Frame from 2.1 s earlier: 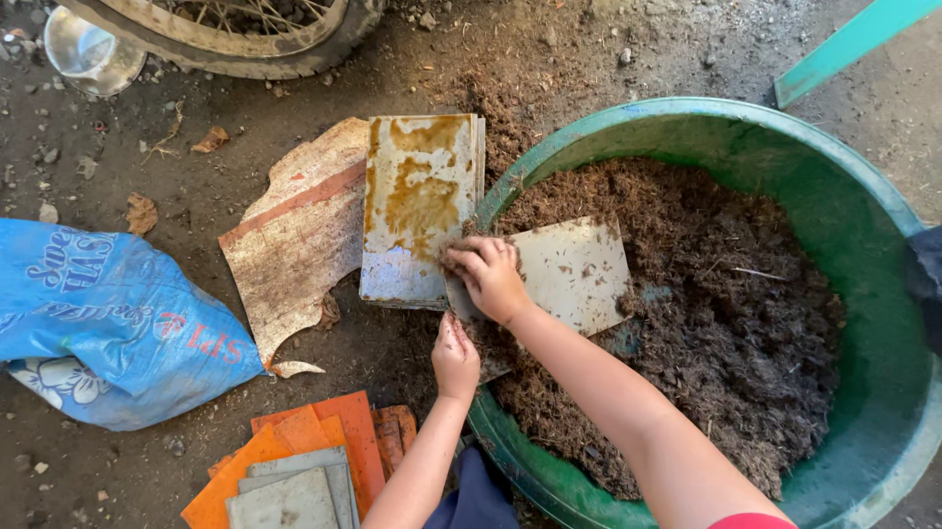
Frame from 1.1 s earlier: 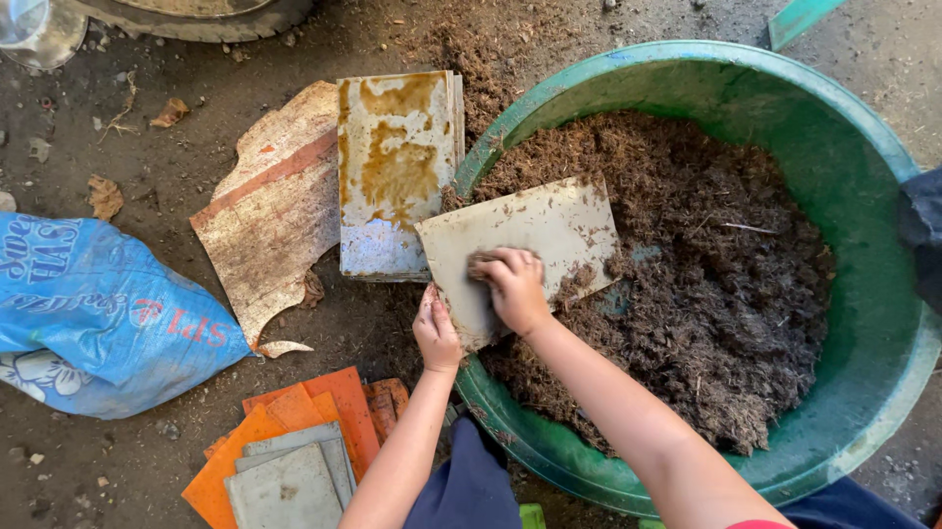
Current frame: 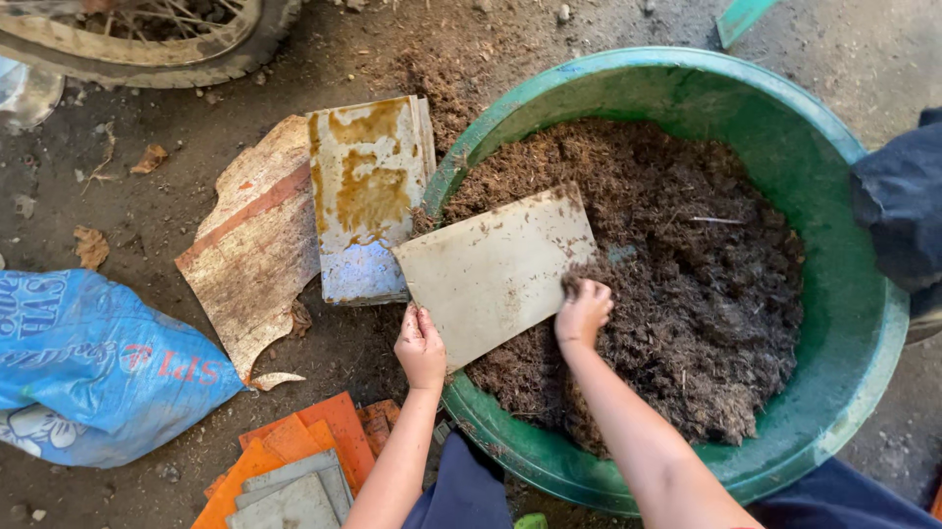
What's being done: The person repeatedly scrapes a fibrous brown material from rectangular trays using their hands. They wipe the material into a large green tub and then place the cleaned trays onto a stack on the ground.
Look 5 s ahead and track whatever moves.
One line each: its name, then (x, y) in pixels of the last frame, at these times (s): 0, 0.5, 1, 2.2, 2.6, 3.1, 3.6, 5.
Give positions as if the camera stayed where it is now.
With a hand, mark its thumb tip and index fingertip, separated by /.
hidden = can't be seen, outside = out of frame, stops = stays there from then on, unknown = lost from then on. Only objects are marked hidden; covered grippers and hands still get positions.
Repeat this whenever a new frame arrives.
pale rectangular metal tray: (497, 275) (489, 279) (506, 279) (497, 283) (494, 288) (507, 281) (512, 274) (499, 179)
handful of brown fibrous material: (577, 282) (572, 252) (688, 200) (552, 205) (543, 195) (550, 254) (497, 326) hidden
left hand: (423, 312)/(414, 301) (419, 320)/(408, 309) (431, 314)/(420, 303) (433, 313)/(421, 301) (431, 318)/(420, 305) (438, 309)/(428, 296) (437, 310)/(436, 304) (427, 177)/(397, 150)
right hand: (563, 292)/(562, 290) (568, 260)/(566, 248) (657, 206)/(698, 160) (531, 207)/(543, 190) (528, 206)/(527, 181) (545, 264)/(545, 235) (504, 338)/(490, 325) (674, 215)/(658, 180)

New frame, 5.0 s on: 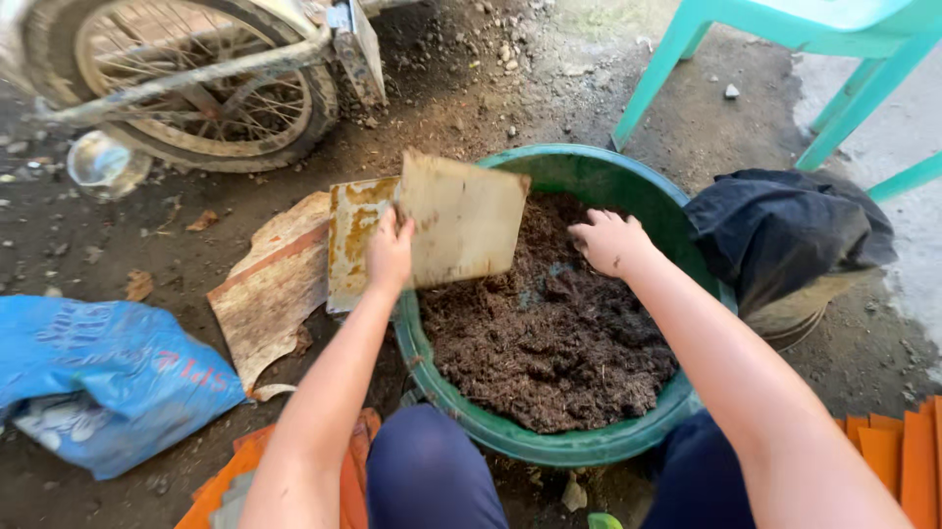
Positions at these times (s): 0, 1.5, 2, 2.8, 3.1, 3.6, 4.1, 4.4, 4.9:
pale rectangular metal tray: (459, 220) outside outside (262, 495) stops
left hand: (412, 220)/(394, 205) outside (275, 450)/(253, 443) (348, 318)/(329, 320) (340, 313)/(322, 319) (328, 313)/(322, 326) (326, 317)/(325, 330) (322, 311)/(331, 328) (333, 292)/(331, 294)
right hand: (579, 249)/(568, 229) (577, 263)/(576, 237) (592, 289)/(585, 272) (601, 345)/(582, 330) (581, 378)/(557, 347) (591, 389)/(560, 352) (593, 392)/(561, 353) (587, 390)/(563, 354) (575, 382)/(562, 352)

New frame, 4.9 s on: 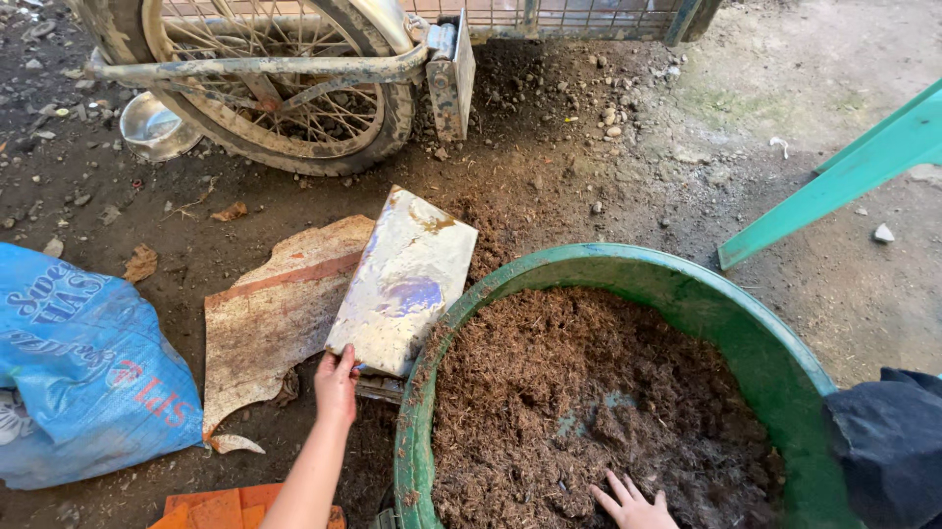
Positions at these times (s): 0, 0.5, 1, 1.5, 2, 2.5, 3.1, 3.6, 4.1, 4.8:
brown-stained rectangular metal tray: (402, 282) (435, 276) (335, 288) (483, 394) (473, 420) (486, 429) (483, 441) (479, 441) (483, 437) (491, 438)
handful of brown fibrous material: hidden hidden hidden hidden hidden (555, 493) (533, 399) (485, 378) (592, 428) (587, 451)
left hand: (346, 339)/(344, 337) (402, 306)/(393, 314) (246, 345)/(243, 355) (433, 366)/(436, 357) (425, 382)/(419, 373) (430, 398)/(418, 384) (410, 423)/(404, 401) (406, 420)/(398, 398) stops
right hand: outside/(591, 484) (584, 528)/(590, 484) (545, 501)/(552, 456) (519, 517)/(530, 472) (526, 528)/(528, 485) (538, 519)/(543, 466) (525, 420)/(538, 396) (475, 403)/(493, 382) (571, 439)/(597, 422) (563, 462)/(584, 434)

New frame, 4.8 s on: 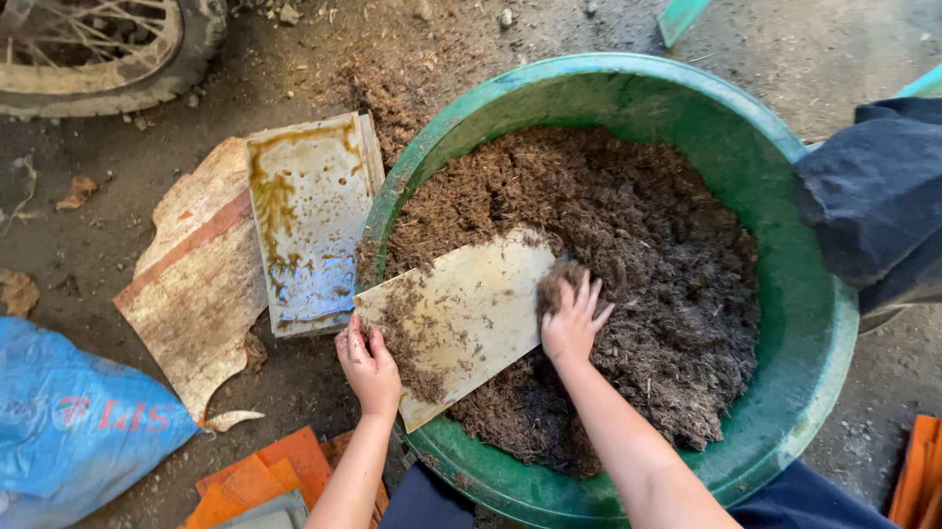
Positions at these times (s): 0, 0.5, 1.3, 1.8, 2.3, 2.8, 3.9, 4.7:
handful of brown fibrous material: (564, 288) (438, 268) (409, 301) (450, 294) (506, 308) (465, 344) (442, 380) (650, 204)
left hand: (375, 331)/(357, 314) (371, 331)/(361, 310) (378, 325)/(373, 305) (378, 325)/(375, 305) (387, 321)/(377, 306) (386, 321)/(375, 306) (383, 328)/(372, 313) (414, 350)/(376, 324)
right hand: (544, 306)/(556, 274) (439, 277)/(439, 239) (425, 312)/(393, 297) (452, 299)/(435, 282) (506, 321)/(486, 312) (474, 357)/(448, 359) (457, 383)/(440, 372) (610, 231)/(590, 196)

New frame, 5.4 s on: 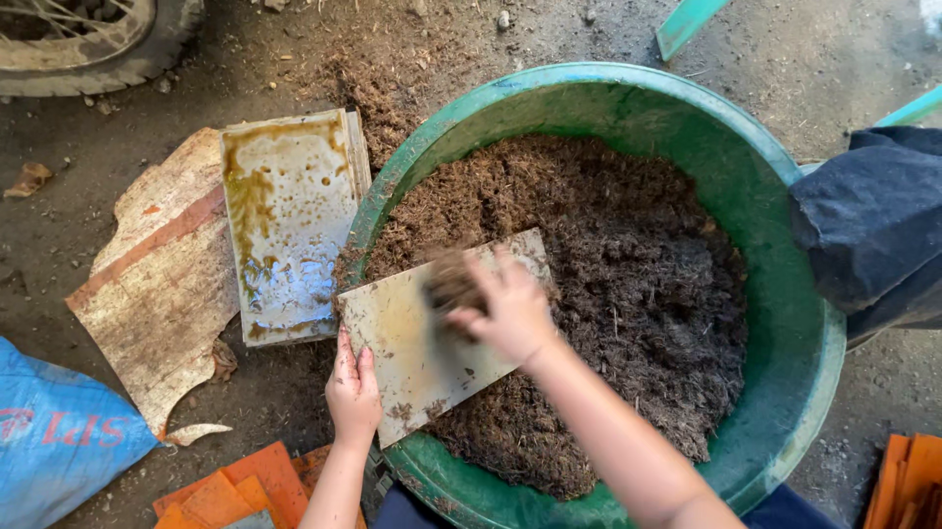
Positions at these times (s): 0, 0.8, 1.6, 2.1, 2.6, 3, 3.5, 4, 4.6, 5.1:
brown-stained rectangular metal tray: (447, 332) (449, 331) (502, 255) (468, 321) (475, 305) (474, 316) (454, 329) (461, 323) (463, 324) (466, 317)
handful of brown fibrous material: (456, 289) (508, 331) hidden hidden (616, 335) (438, 342) (563, 263) (398, 328) (640, 260) (628, 300)
left hand: (366, 353)/(345, 331) (365, 342)/(345, 322) (428, 260)/(427, 230) (370, 348)/(365, 314) (384, 338)/(387, 320) (390, 354)/(386, 339) (375, 379)/(359, 357) (378, 374)/(361, 350) (382, 372)/(366, 350) (391, 359)/(379, 334)
right hand: (458, 310)/(471, 259) (480, 334)/(505, 309) (576, 353)/(608, 305) (570, 392)/(584, 334) (605, 358)/(616, 318) (438, 383)/(439, 334) (550, 276)/(556, 239) (398, 351)/(390, 317) (588, 280)/(615, 235) (600, 314)/(628, 283)

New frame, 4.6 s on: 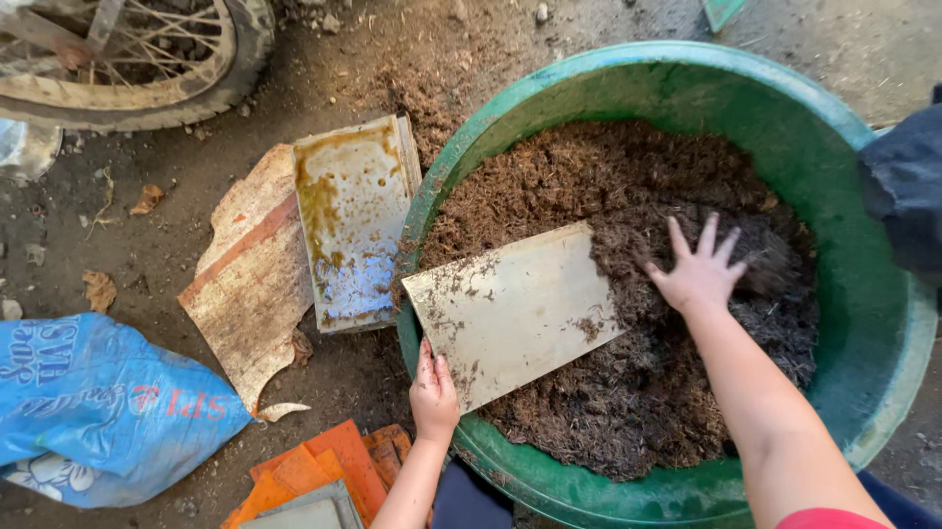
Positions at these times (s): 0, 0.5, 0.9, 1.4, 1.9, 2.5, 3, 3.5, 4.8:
handful of brown fibrous material: (699, 242) (687, 285) (605, 307) (506, 272) (571, 225) (472, 327) (454, 250) (552, 232) (472, 301)
left hand: (440, 359)/(425, 339) (449, 347)/(436, 324) (452, 341)/(439, 317) (453, 347)/(438, 327) (455, 350)/(440, 330) (461, 344)/(445, 321) (460, 344)/(444, 319) (460, 347)/(445, 324) (450, 354)/(445, 335)
right hand: (643, 265)/(670, 218) (657, 300)/(688, 267) (607, 335)/(632, 279) (493, 299)/(490, 268) (556, 241)/(560, 214) (481, 339)/(459, 320) (452, 271)/(443, 257) (528, 229)/(533, 219) (476, 314)/(472, 293)

